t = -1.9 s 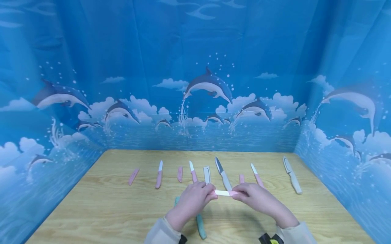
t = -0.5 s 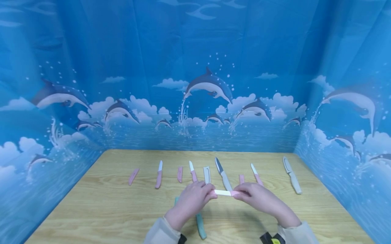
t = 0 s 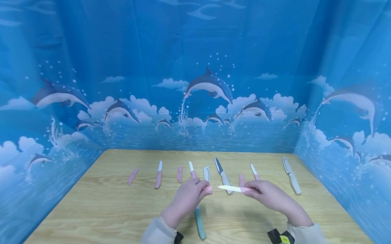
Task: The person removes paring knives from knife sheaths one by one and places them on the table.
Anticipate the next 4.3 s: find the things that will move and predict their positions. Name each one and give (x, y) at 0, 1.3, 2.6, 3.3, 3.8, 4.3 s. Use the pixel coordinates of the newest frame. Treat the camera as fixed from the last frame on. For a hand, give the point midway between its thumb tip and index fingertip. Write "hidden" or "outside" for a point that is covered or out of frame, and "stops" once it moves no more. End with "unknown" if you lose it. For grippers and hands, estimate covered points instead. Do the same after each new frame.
pink-handled paring knife: (243, 190) (241, 190) (234, 213) stops
pink knife sheath: (208, 189) (215, 205) (217, 226) stops
left hand: (211, 191) (218, 207) (219, 231) stops
right hand: (241, 194) (240, 194) (234, 216) (233, 217) (238, 190) (250, 176)

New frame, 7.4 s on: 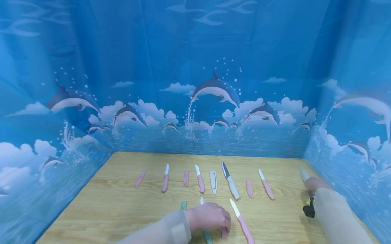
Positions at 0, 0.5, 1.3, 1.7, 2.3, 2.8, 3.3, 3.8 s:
pink knife sheath: (224, 231) (223, 230) (223, 223) stops
white-handled steel knife: hidden hidden (284, 173) (268, 180) (248, 193) (244, 198) (240, 202) (239, 204)
white knife sheath: hidden hidden (270, 163) (253, 171) (236, 187) (233, 193) (230, 199) (227, 202)
left hand: (226, 234) (228, 232) (228, 188) (232, 182) (234, 186) (236, 194) (233, 202) (229, 204)

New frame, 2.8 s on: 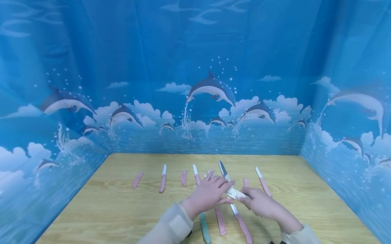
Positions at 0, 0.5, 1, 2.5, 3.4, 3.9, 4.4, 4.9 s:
white-handled steel knife: (241, 196) (237, 200) stops
white knife sheath: (230, 191) (227, 198) (224, 200) stops
left hand: (234, 193) (230, 201) (226, 203) stops

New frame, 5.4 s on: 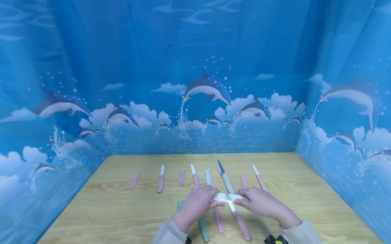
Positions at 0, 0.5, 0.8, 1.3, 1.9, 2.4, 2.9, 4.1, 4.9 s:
white-handled steel knife: (233, 197) (233, 197) (234, 198) (235, 199) (236, 196) (237, 197) (237, 198) (240, 197) (242, 197)
right hand: (233, 201) (233, 201) (234, 201) (235, 202) (236, 199) (237, 201) (238, 201) (241, 201) (243, 200)

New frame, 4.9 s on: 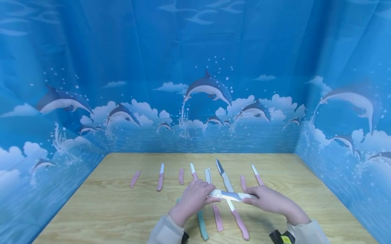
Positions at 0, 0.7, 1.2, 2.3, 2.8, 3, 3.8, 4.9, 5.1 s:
white-handled steel knife: (240, 197) (242, 197) (242, 197) (245, 197) (246, 197) (246, 197) (248, 197) (269, 178) (272, 178)
left hand: (217, 198) (217, 198) (217, 197) (216, 197) (216, 196) (216, 196) (216, 197) (214, 190) (221, 191)
right hand: (242, 199) (243, 201) (244, 200) (246, 200) (247, 201) (248, 201) (250, 201) (269, 182) (274, 183)

